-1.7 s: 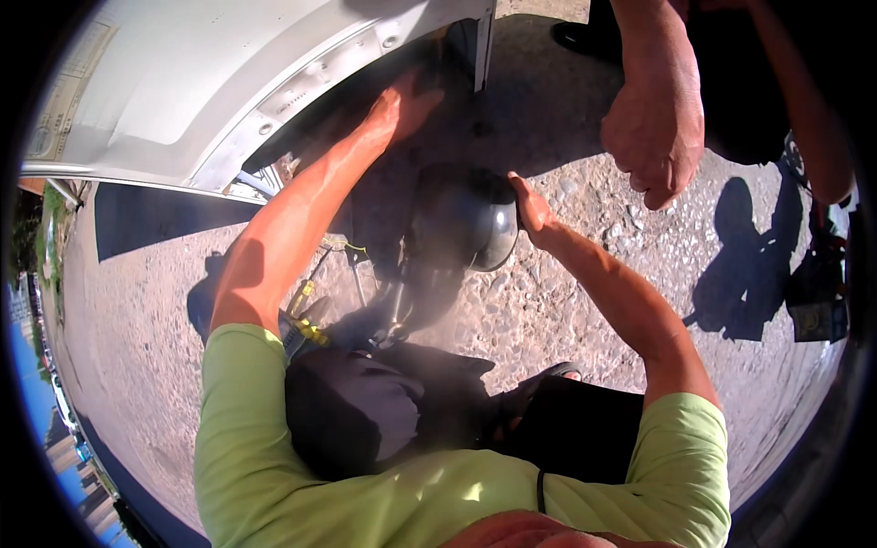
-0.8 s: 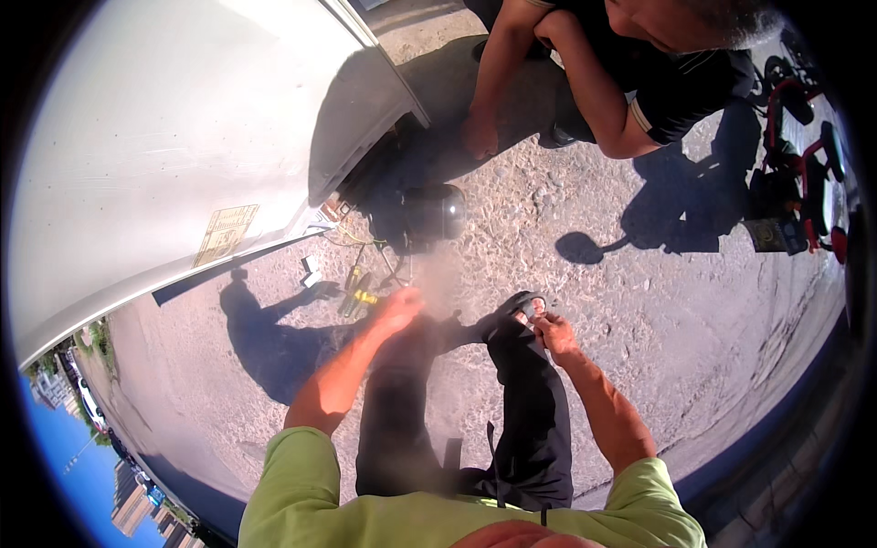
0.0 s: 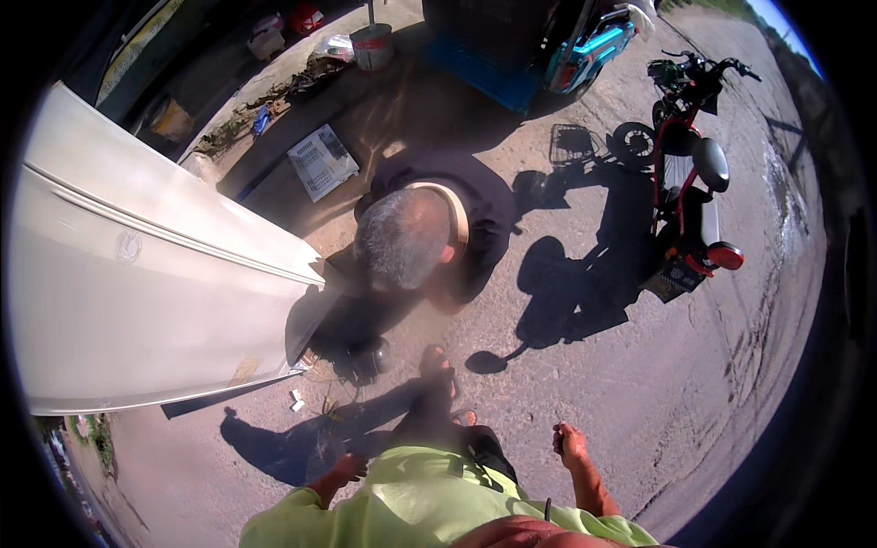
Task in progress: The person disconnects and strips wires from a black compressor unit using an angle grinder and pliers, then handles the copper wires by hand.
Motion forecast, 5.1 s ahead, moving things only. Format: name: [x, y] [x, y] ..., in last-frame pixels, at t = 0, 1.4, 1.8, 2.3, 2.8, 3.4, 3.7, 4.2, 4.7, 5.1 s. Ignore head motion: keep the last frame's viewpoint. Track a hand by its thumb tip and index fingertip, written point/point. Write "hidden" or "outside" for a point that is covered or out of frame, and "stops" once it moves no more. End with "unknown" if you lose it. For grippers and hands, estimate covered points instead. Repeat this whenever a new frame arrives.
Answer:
left hand: [365, 461]/[368, 463] [530, 283]/[532, 292] [505, 211]/[511, 218] [427, 136]/[434, 138] [381, 100]/[385, 104] [340, 24]/[339, 29] outside outside outside outside
right hand: [561, 425]/[554, 429] [658, 200]/[661, 204] [591, 97]/[594, 103] [507, 48]/[509, 52] [447, 27]/[449, 31] outside [419, 2]/[419, 6] [440, 16]/[439, 20] [449, 15]/[447, 18] [468, 2]/[465, 5]

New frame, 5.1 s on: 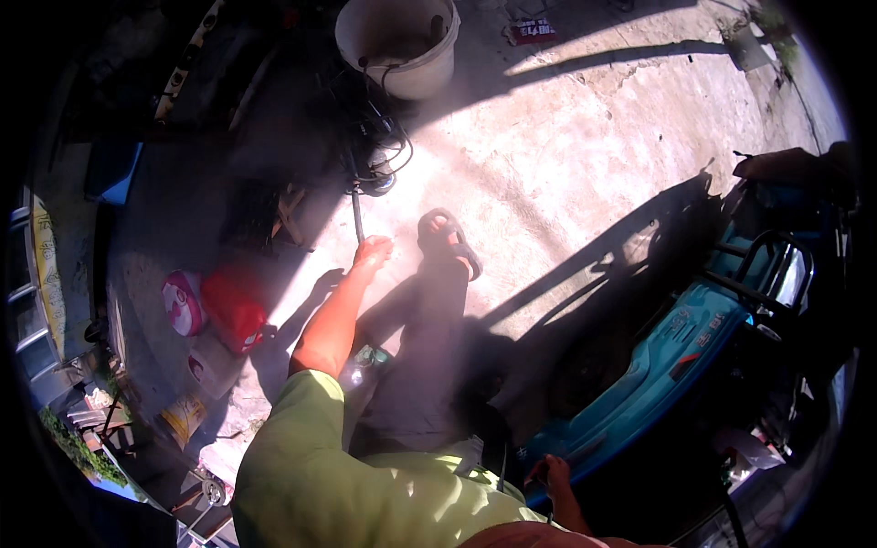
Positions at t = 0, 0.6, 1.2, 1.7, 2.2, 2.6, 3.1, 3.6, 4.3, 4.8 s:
black corded angle grinder: [374, 167] [375, 178] [339, 159] [376, 157] [701, 52] [765, 89] [720, 99] [679, 23] [695, 59] [703, 23]
left hand: [392, 244]/[387, 243] [388, 169]/[370, 170] [348, 194]/[361, 193] [411, 236]/[422, 206] [732, 116]/[678, 82] outside/[654, 1] outside outside unknown
right hand: [548, 459]/[542, 460] [515, 266]/[515, 263] [356, 98]/[348, 102] [472, 141]/[459, 150] [699, 71]/[665, 82] [763, 95]/[745, 101] [726, 97]/[715, 116] outside/[679, 51] [670, 56]/[669, 88] [681, 24]/[681, 55]

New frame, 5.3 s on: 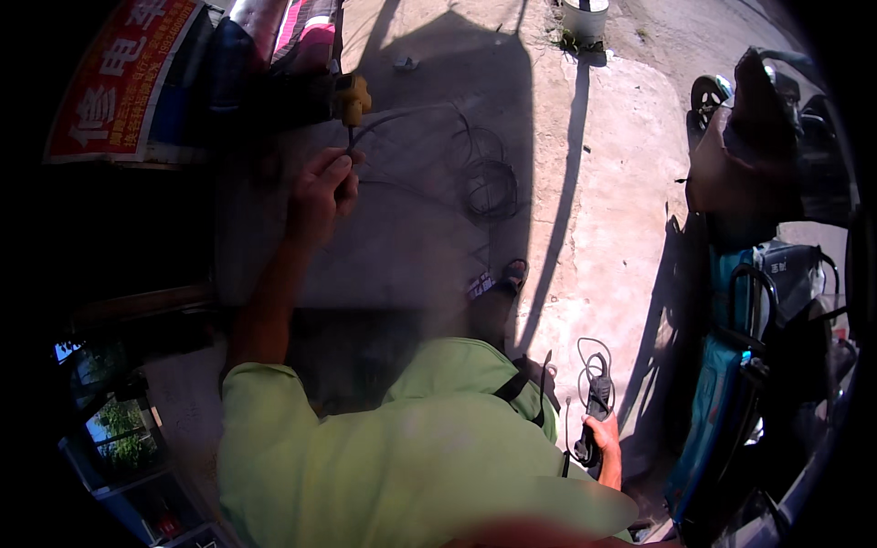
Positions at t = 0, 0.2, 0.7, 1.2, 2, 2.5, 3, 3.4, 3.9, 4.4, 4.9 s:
black corded angle grinder: [595, 418] [597, 440] [590, 520] outside outside outside outside outside outside outside outside
yellow extension socket with black cord: [354, 99] [504, 187] [665, 393] hidden hidden hidden hidden hidden hidden hidden hidden
left hand: [329, 152]/[348, 152] [493, 118]/[519, 123] [710, 428]/[704, 417] [656, 402]/[652, 397] [652, 472]/[653, 466] [673, 496]/[673, 492] [678, 524]/[679, 519] [680, 539]/[681, 535] [683, 534]/[683, 530] [684, 528]/[684, 525] [718, 525]/[718, 522]
right hand: [586, 420]/[595, 410] [584, 437]/[594, 429] [572, 499]/[574, 495] [586, 543]/[585, 539] outside outside outside outside outside outside outside

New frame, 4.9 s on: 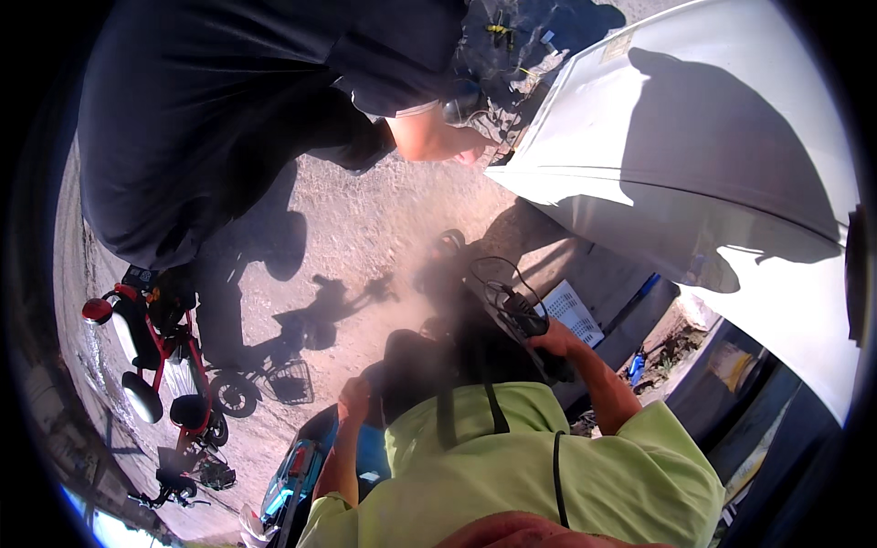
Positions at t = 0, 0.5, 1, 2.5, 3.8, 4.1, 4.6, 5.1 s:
black corded angle grinder: [537, 336] [479, 300] [400, 277] [414, 165] [415, 176] stops
yellow extension socket with black cord: hidden hidden [491, 403] [491, 403] [485, 417] [491, 384] [438, 314] [406, 267]
left hand: [368, 382]/[366, 378] [439, 311]/[458, 280] [382, 242]/[420, 233] [397, 139]/[415, 140] [459, 322]/[477, 321] [459, 320]/[478, 319] [468, 318]/[478, 319] [388, 225]/[391, 218]
right hand: [529, 345]/[533, 327] [470, 311]/[476, 295] [393, 252]/[389, 245] [405, 315]/[408, 316] [487, 402]/[486, 411] [483, 383]/[483, 390] [420, 310]/[427, 317] [390, 266]/[404, 274]

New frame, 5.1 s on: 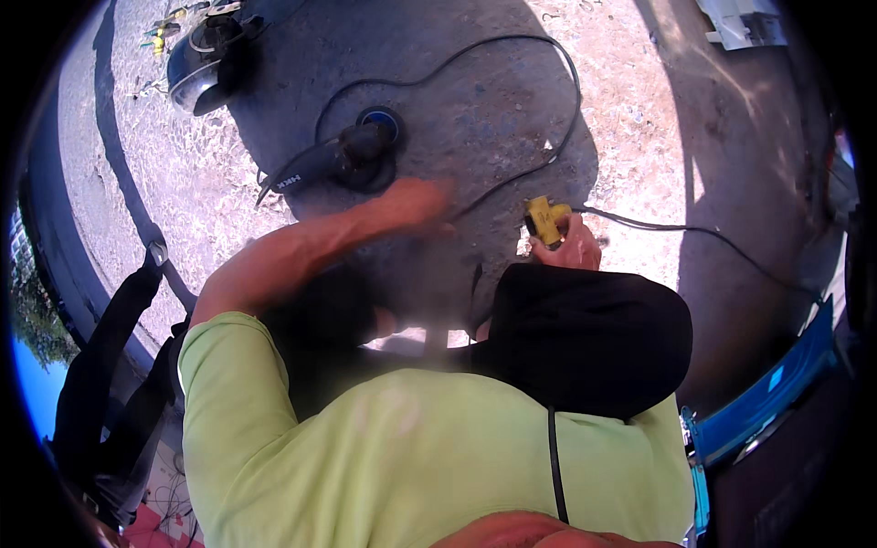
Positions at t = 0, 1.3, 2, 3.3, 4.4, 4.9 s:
black corded angle grinder: [336, 155] [336, 155] [338, 160] [295, 107] [342, 135] [298, 171]
yellow extension socket with black cord: [545, 221] [533, 216] [525, 215] stops
left hand: [446, 224]/[437, 211] [530, 188]/[521, 182] [325, 182]/[316, 142] [264, 84]/[312, 68] [333, 130]/[353, 131] [344, 114]/[337, 99]
right hand: [535, 240]/[561, 218] [526, 231]/[540, 201] [546, 163]/[548, 144] [762, 261]/[756, 242] [554, 158]/[568, 150] [515, 158]/[531, 137]

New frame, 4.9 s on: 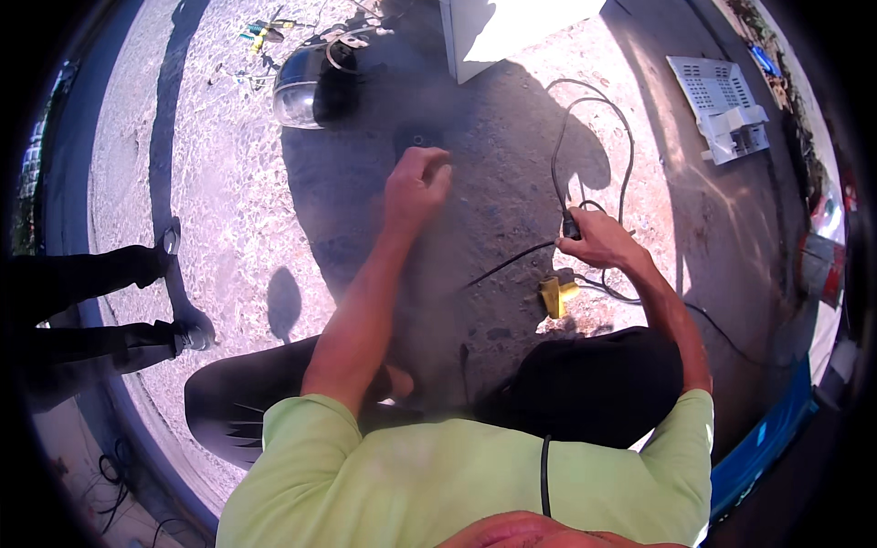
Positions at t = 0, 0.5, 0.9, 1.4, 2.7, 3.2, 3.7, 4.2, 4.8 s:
black corded angle grinder: [418, 205] [418, 205] [418, 205] [418, 205] [418, 205] [418, 205] [418, 205] [418, 205] [379, 193]
yellow extension socket with black cord: [556, 295] [556, 295] [552, 298] [609, 287] [614, 276] [612, 278] [606, 285] [613, 277] [590, 250]
left hand: [444, 174]/[442, 160] [546, 243]/[555, 228] [534, 241]/[537, 228] [552, 226]/[561, 213] [591, 273]/[587, 263] [589, 277]/[581, 270] [587, 282]/[577, 273] [590, 274]/[581, 265] [408, 199]/[371, 207]
right hand: [562, 242]/[572, 230] [569, 251]/[576, 225] [549, 321]/[556, 273] [617, 300]/[603, 266] [644, 270]/[614, 255] [633, 266]/[610, 259] [622, 269]/[604, 266] [625, 264]/[605, 258] [593, 267]/[607, 237]

